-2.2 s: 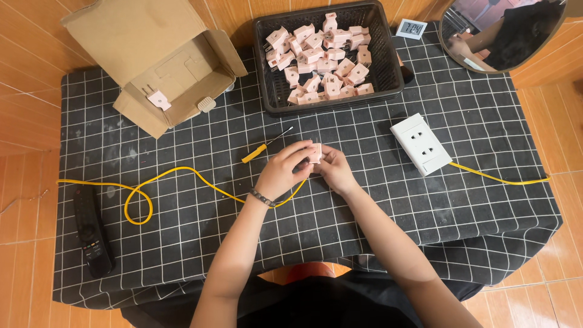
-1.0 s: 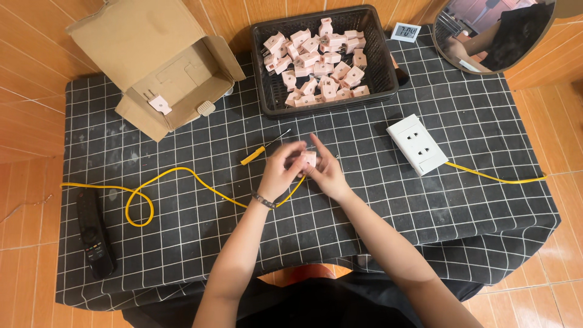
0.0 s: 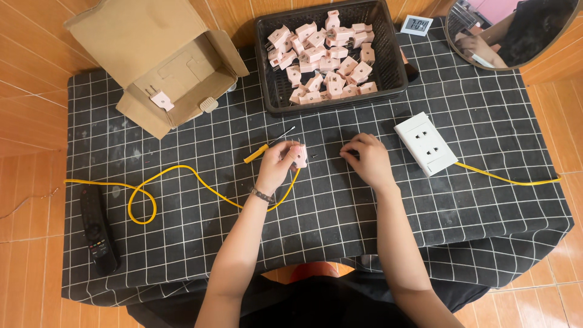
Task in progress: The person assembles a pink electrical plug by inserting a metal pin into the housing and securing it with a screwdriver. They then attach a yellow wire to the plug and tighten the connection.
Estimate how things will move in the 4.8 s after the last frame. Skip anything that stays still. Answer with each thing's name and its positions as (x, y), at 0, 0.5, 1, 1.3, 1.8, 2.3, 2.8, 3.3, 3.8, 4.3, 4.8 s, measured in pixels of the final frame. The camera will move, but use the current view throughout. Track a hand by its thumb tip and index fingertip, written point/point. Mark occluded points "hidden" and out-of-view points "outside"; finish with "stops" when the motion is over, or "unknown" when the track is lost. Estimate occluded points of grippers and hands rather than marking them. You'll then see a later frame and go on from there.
pink electrical plug: (300, 156) (307, 163) (309, 166) (305, 161) (307, 178) (300, 217) (300, 219) (327, 169) (314, 155) stops
yellow wire: (189, 167) (187, 169) (186, 169) (186, 169) (182, 166) (175, 166) (175, 164) (189, 170) stops
left hand: (302, 144)/(304, 142) (307, 152)/(310, 151) (311, 152)/(314, 151) (308, 151)/(310, 149) (304, 144)/(308, 140) (318, 156)/(317, 156) (315, 153)/(307, 156) (290, 144)/(292, 147) (300, 149)/(305, 142) (310, 157)/(310, 154) (315, 155)/(311, 141)
right hand: (340, 153)/(342, 150) (307, 161)/(316, 149) (310, 158)/(315, 148) (311, 159)/(312, 143) (299, 190)/(312, 172) (302, 229)/(307, 211) (303, 231)/(307, 215) (325, 178)/(334, 172) (306, 162)/(327, 166) stops

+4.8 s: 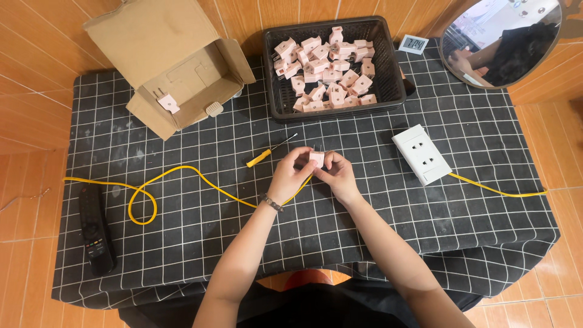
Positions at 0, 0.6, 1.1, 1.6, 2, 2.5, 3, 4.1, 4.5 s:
pink electrical plug: (316, 159) (337, 145) (338, 145) (338, 146) (339, 146) (338, 148) stops
yellow-handled screwdriver: (271, 151) (276, 146) (301, 157) stops
left hand: (318, 160)/(314, 146) (269, 153)/(275, 141) (298, 161)/(297, 152) (303, 165)/(301, 161) (295, 157)/(300, 161) (304, 162)/(304, 158) (297, 160)/(295, 151) (298, 160)/(304, 153) (300, 163)/(302, 152)
right hand: (307, 168)/(329, 170) (331, 151)/(344, 147) (331, 152)/(341, 135) (331, 153)/(342, 137) (331, 152)/(345, 138) stops

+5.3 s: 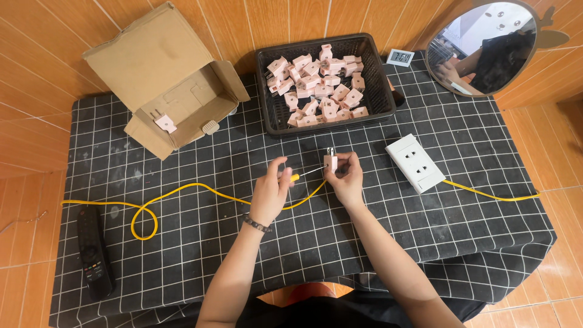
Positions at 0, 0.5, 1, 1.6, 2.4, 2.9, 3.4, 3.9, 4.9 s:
yellow-handled screwdriver: (298, 176) (298, 175) (299, 173) (298, 176) (299, 177) (299, 177) (307, 178) (305, 184) (269, 163)
left hand: (289, 172)/(288, 160) (290, 173)/(286, 158) (297, 177)/(300, 162) (294, 174)/(287, 158) (297, 175)/(296, 184) (292, 174)/(300, 169) (306, 185)/(311, 175) (303, 185)/(316, 183) (269, 167)/(273, 155)

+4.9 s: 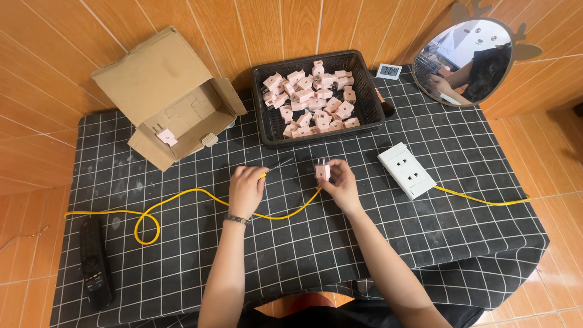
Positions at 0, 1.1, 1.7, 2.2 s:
left hand: (266, 176)/(270, 165) (117, 278)/(97, 276) (111, 263)/(83, 272) (113, 266)/(85, 274)

